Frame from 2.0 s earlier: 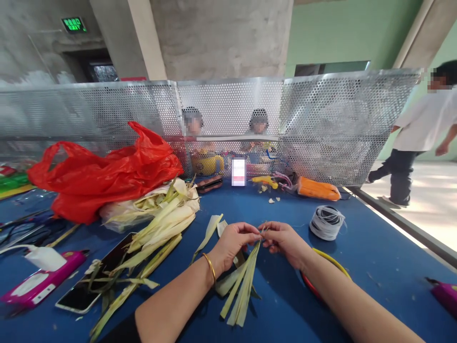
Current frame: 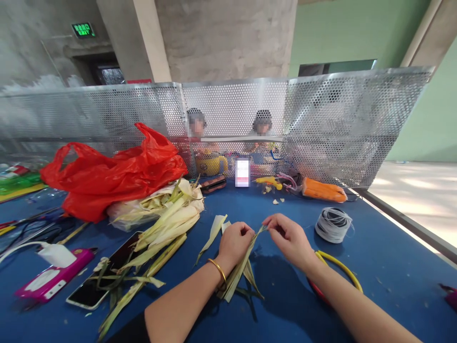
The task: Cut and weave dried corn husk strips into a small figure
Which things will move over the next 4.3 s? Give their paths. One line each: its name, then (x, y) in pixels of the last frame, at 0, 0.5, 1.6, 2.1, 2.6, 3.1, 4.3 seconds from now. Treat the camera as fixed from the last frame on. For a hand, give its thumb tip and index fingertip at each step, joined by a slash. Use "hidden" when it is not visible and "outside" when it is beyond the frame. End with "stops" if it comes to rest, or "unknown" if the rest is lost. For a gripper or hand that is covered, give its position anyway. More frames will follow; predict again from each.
bundle of corn husk strips: (246, 255) (255, 260) (252, 272) (246, 266) (245, 265) (247, 266) (246, 261)
left hand: (251, 232)/(253, 238) (258, 224)/(256, 232) (269, 243)/(265, 244) (266, 231)/(262, 235) (264, 234)/(259, 233) (263, 239)/(263, 237) (260, 230)/(258, 234)
right hand: (269, 230)/(270, 234) (266, 227)/(268, 231) (264, 233)/(261, 233) (263, 237)/(262, 243) (263, 237)/(266, 242) (262, 235)/(257, 228) (261, 231)/(263, 234)

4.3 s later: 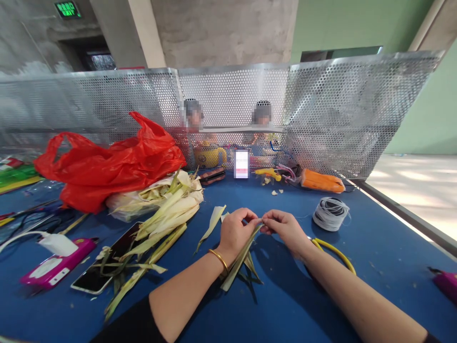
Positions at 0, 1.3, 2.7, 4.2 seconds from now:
bundle of corn husk strips: (246, 249) (245, 247) (243, 234) (235, 203)
scissors with red and yellow handles: (320, 250) (320, 250) (320, 250) (274, 260)
left hand: (259, 219)/(257, 223) (256, 213)/(254, 217) (262, 212)/(254, 219) (245, 204)/(245, 206)
right hand: (260, 220)/(262, 223) (264, 213)/(266, 219) (260, 219)/(258, 223) (302, 246)/(263, 254)

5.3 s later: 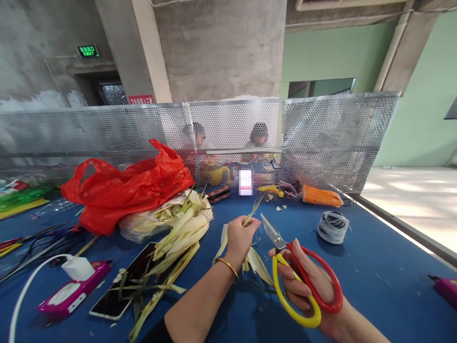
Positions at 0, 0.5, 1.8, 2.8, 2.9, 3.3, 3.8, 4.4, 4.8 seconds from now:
bundle of corn husk strips: (248, 221) (250, 246) (270, 228) (266, 247) (266, 246) (272, 248) (257, 235) (257, 235) (261, 237)
scissors with red and yellow handles: (291, 262) (311, 267) (304, 267) stops
left hand: (258, 221)/(256, 225) (255, 215)/(262, 222) (260, 217)/(258, 203) (267, 228)/(269, 230) unknown
right hand: (292, 238)/(277, 257) (321, 270)/(317, 270) (267, 230)/(273, 237) (268, 243)/(261, 245) (269, 238)/(265, 243) (274, 217)/(280, 229) (266, 237)/(273, 252) (276, 230)/(270, 228) (265, 249)/(261, 253)

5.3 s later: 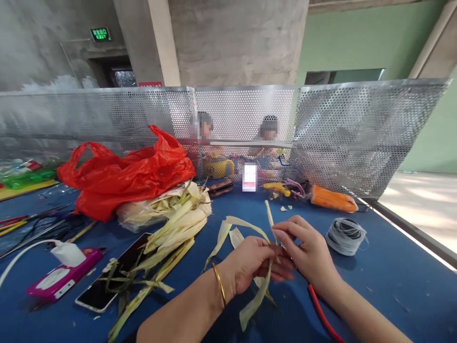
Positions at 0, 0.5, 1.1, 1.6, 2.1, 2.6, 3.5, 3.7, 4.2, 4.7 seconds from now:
bundle of corn husk strips: (273, 253) (268, 248) (253, 240) (266, 240) (261, 238) (260, 241) (276, 244) (276, 241) (277, 238) (267, 235)
left hand: (286, 251)/(291, 261) (273, 239)/(281, 250) (255, 222)/(266, 224) (264, 228)/(277, 232) (257, 221)/(268, 227) (257, 222)/(268, 227) (279, 243)/(283, 250) (276, 238)/(276, 242) (286, 243)/(284, 246) (270, 229)/(268, 233)
right hand: (276, 232)/(272, 234) (278, 237)/(279, 243) (264, 260)/(248, 253) (276, 226)/(277, 236) (269, 235)/(273, 245) (267, 253)/(260, 246) (277, 234)/(287, 247) (277, 232)/(287, 246) (278, 231)/(286, 244) (280, 239)/(270, 234)

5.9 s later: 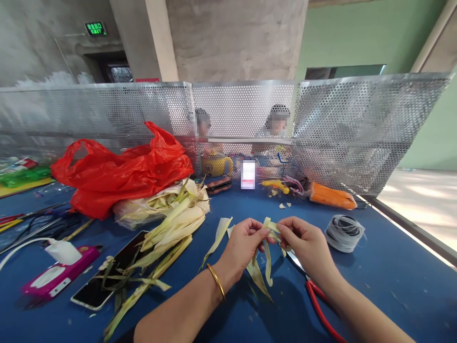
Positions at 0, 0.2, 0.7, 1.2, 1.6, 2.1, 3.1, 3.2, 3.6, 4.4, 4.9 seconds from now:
bundle of corn husk strips: (268, 232) (271, 234) (282, 255) (290, 268) (279, 243) (269, 238) (264, 230) (263, 232) (259, 233) (276, 242) (279, 252)
left hand: (276, 228)/(266, 232) (279, 235)/(268, 235) (290, 262)/(286, 266) (297, 275)/(296, 282) (288, 249)/(285, 257) (275, 236)/(274, 241) (269, 232)/(274, 225) (268, 231)/(272, 225) (265, 228)/(267, 222) (279, 237)/(282, 241) (288, 251)/(290, 259)
right hand: (277, 225)/(277, 233) (279, 224)/(276, 228) (275, 237)/(280, 243) (293, 212)/(295, 219) (289, 209)/(286, 223) (279, 235)/(281, 246) (269, 248)/(264, 249) (268, 254)/(263, 255) (274, 249)/(266, 239) (283, 222)/(279, 233) (273, 235)/(278, 243)

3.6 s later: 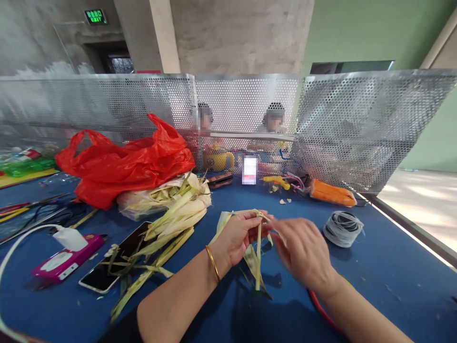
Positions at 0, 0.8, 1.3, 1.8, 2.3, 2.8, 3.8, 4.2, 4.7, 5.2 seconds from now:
bundle of corn husk strips: (260, 226) (276, 234) (279, 243) (274, 231) (271, 229) (272, 228) (274, 231) (268, 225) stops
left hand: (266, 221)/(269, 215) (280, 229)/(283, 234) (288, 243)/(290, 251) (279, 229)/(279, 233) (272, 226)/(275, 225) (275, 222)/(279, 220) (277, 227)/(279, 233) (272, 219)/(271, 226) (269, 220)/(268, 224) (271, 225)/(279, 225)
right hand: (274, 240)/(266, 231) (284, 215)/(280, 226) (274, 227)/(279, 235) (283, 217)/(278, 227) (278, 229)/(276, 234) (285, 221)/(280, 226) (292, 217)/(283, 218) (283, 223)/(282, 225) (277, 228)/(272, 231) (273, 233)/(271, 221)

